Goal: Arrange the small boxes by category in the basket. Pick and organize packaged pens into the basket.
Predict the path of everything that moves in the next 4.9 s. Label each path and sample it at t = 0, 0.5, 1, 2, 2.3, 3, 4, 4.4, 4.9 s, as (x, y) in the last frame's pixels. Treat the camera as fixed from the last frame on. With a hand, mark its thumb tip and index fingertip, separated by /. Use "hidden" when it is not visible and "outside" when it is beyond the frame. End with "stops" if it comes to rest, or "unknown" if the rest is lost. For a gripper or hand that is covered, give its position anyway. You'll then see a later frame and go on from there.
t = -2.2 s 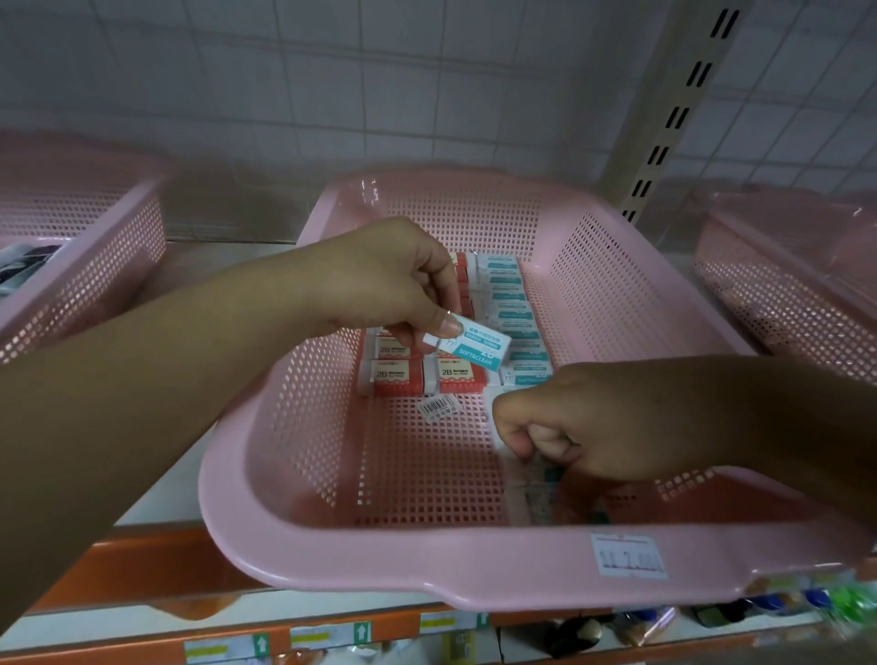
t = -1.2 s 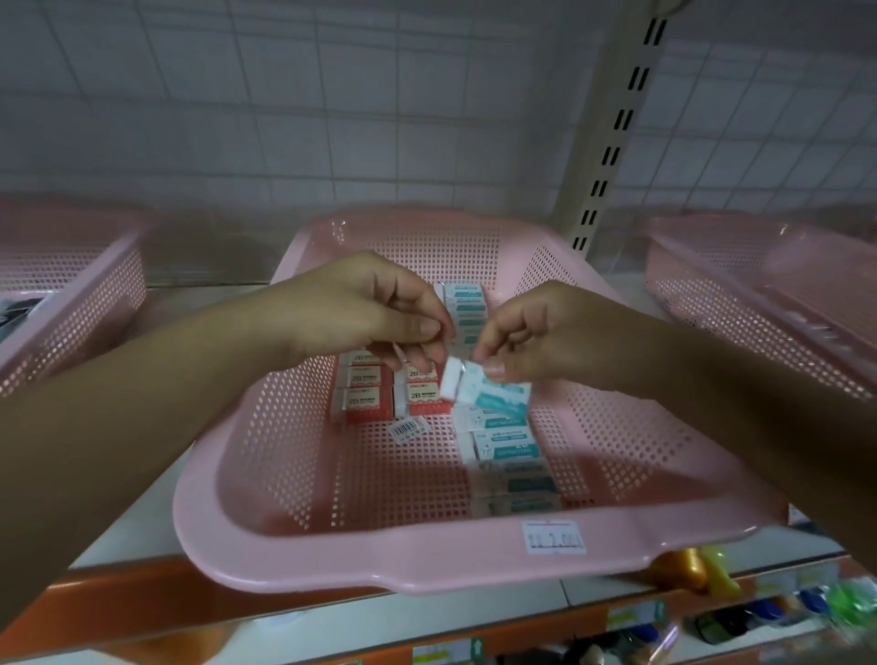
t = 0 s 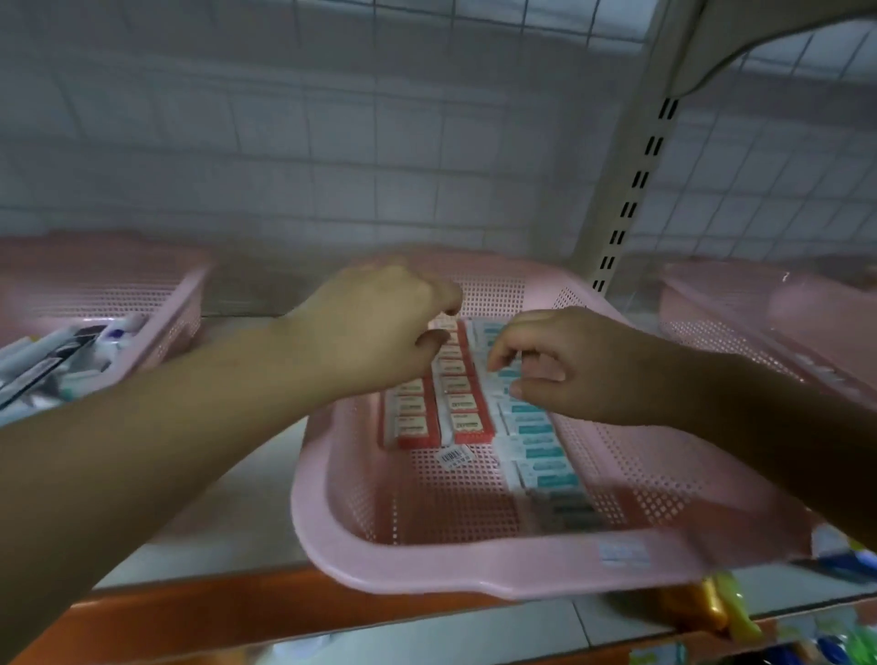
black pen packet: hidden (75, 365) (75, 365) outside outside outside outside outside outside
black pen packet: hidden hidden hidden hidden outside (30, 290) outside outside outside
green and white pen packet: hidden outside outside outside outside (88, 313) hidden hidden hidden
left hand: (450, 326)/(463, 300) outside outside outside outside outside outside outside outside
right hand: (500, 386)/(480, 382) (161, 293)/(130, 275) outside outside outside (16, 305)/(60, 324) outside outside/(12, 350) outside

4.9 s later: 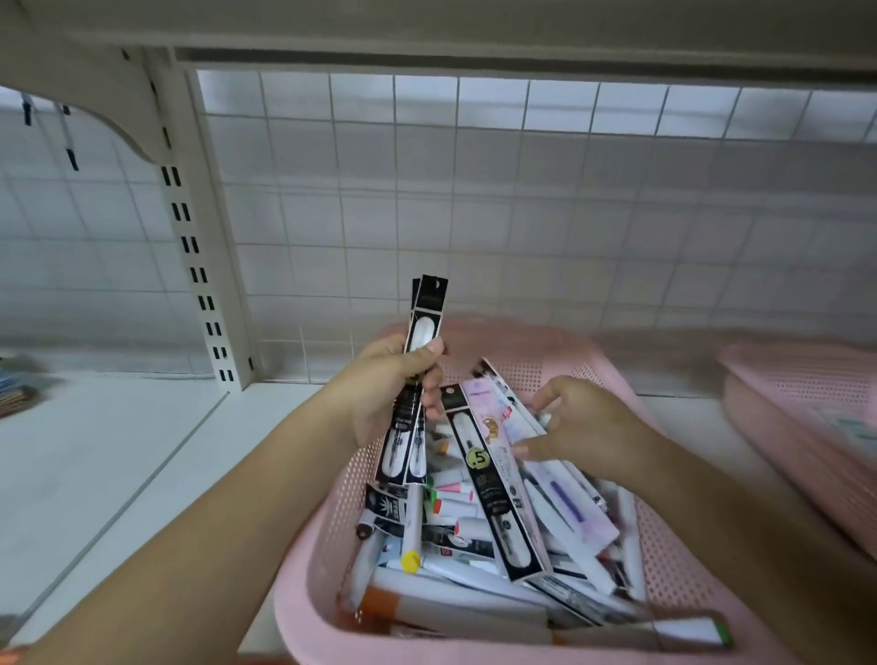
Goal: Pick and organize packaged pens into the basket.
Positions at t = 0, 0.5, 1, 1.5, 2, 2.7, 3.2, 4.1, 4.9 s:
black pen packet: (412, 381) (407, 373) (418, 376) (413, 368) (434, 378) (406, 366) (431, 377) (406, 361) (396, 377)
black pen packet: (418, 391) (425, 380) (421, 386) (413, 385) (447, 392) hidden hidden hidden hidden
green and white pen packet: hidden hidden (528, 370) (525, 355) (473, 382) (429, 356) (454, 388) hidden hidden
white pen packet with black top: hidden hidden (520, 389) (526, 384) (522, 402) (516, 426) (468, 365) (434, 345) (417, 360)
white packet with purple pen: (555, 483) (530, 398) (541, 486) (541, 486) (541, 486) hidden hidden hidden hidden
left hand: (446, 345)/(442, 354) (439, 343)/(449, 338) (450, 351)/(440, 355) (454, 347)/(446, 344) (471, 358)/(485, 361) (433, 339)/(433, 339) (463, 356)/(485, 343) (436, 345)/(445, 330) (431, 355)/(424, 351)
right hand: (503, 447)/(526, 414) (524, 383)/(530, 393) (506, 383)/(537, 390) (517, 351)/(564, 386) (469, 387)/(478, 395) (503, 459)/(538, 447) (469, 391)/(470, 411) (500, 431)/(524, 449) (507, 459)/(527, 460)

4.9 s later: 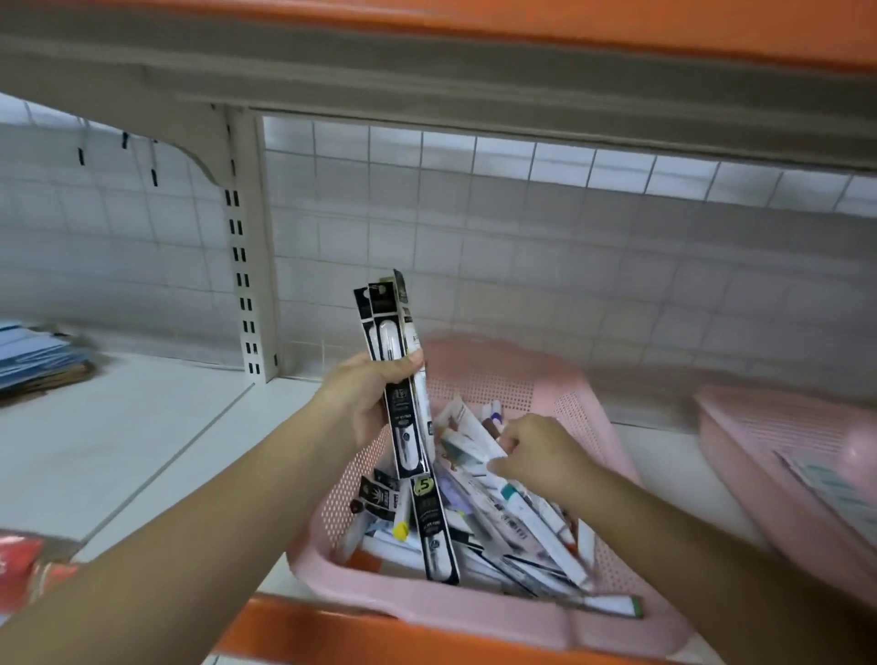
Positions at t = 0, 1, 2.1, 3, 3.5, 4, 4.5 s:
black pen packet: (397, 380) (416, 418) (646, 401) outside outside outside outside
white pen packet with black top: (417, 367) (439, 396) hidden hidden hidden hidden hidden
white packet with purple pen: hidden hidden (840, 434) hidden outside outside outside
left hand: (428, 364)/(423, 361) (443, 377)/(436, 377) (684, 350)/(703, 348) outside outside outside outside
right hand: (488, 462)/(505, 466) (440, 396)/(436, 404) (717, 404)/(751, 420) unknown

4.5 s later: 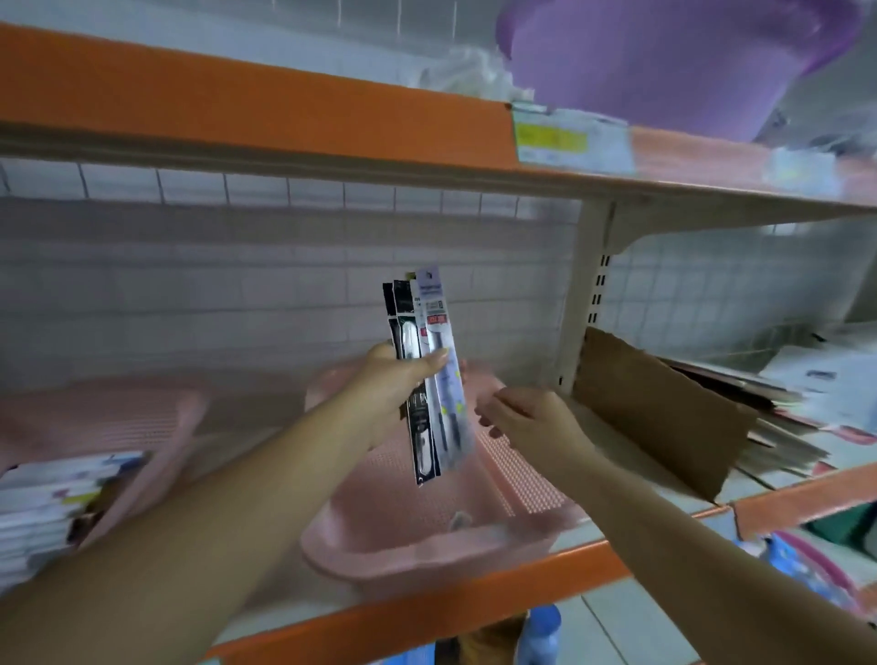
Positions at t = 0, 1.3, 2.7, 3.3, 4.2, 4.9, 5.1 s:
black pen packet: (412, 384) (299, 424) stops
green and white pen packet: hidden (298, 389) (321, 392) (323, 392) (380, 442) (379, 458) (379, 458)
white pen packet with black top: hidden (322, 396) (335, 398) (339, 390) (387, 439) (380, 454) (380, 454)
white packet with purple pen: (433, 377) (353, 465) (372, 460) stops
lavender pen packet: (444, 359) (359, 449) (378, 453) stops
left hand: (461, 348)/(443, 345) (315, 401)/(311, 398) (329, 399)/(317, 397) (339, 380)/(302, 400) (315, 402)/(329, 399) stops
right hand: (483, 401)/(485, 423) (357, 469)/(371, 476) (366, 401)/(368, 421) (339, 442)/(355, 448) (384, 471)/(392, 465) (380, 488)/(384, 485) (384, 484)/(393, 472)

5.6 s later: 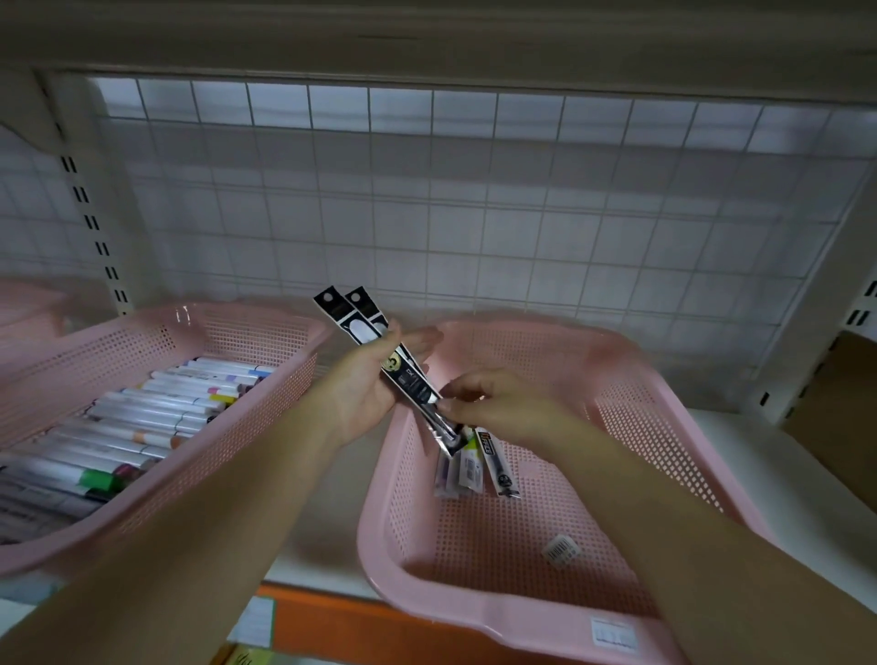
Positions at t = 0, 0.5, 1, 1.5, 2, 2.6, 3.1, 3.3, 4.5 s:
black pen packet: (391, 370) (432, 350) (482, 338) (496, 351) (528, 407) (506, 426) (499, 431) (498, 429) (460, 431)
black pen packet: (406, 367) (455, 325) (493, 327) (509, 346) (538, 398) (523, 418) (529, 396) (516, 411) (477, 435)
white pen packet with black top: (495, 457) (495, 457) (495, 457) (495, 457) (495, 434) (487, 457) hidden hidden hidden
left hand: (402, 323)/(446, 336) (454, 330)/(439, 330) (487, 342)/(482, 344) (480, 362)/(484, 356) (466, 459)/(497, 460) (437, 442)/(446, 452) (454, 451)/(487, 447) (461, 451)/(478, 451) (191, 371)/(226, 324)
right hand: (434, 403)/(431, 403) (461, 377)/(462, 381) (482, 369)/(489, 375) (504, 375)/(511, 383) (544, 424)/(551, 423) (522, 447)/(524, 441) (522, 434)/(529, 434) (522, 443)/(524, 441) (286, 394)/(297, 355)

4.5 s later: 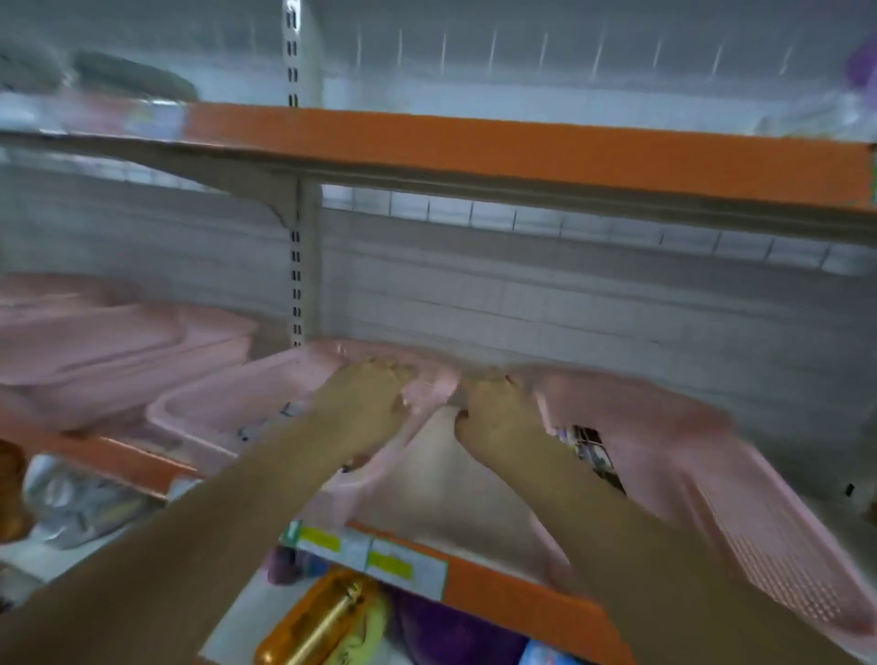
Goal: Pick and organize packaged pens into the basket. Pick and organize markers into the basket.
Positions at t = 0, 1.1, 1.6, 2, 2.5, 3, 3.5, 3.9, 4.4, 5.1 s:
right hand: (462, 410)/(463, 385) outside/(9, 275) outside/(7, 271) outside outside outside outside outside outside outside

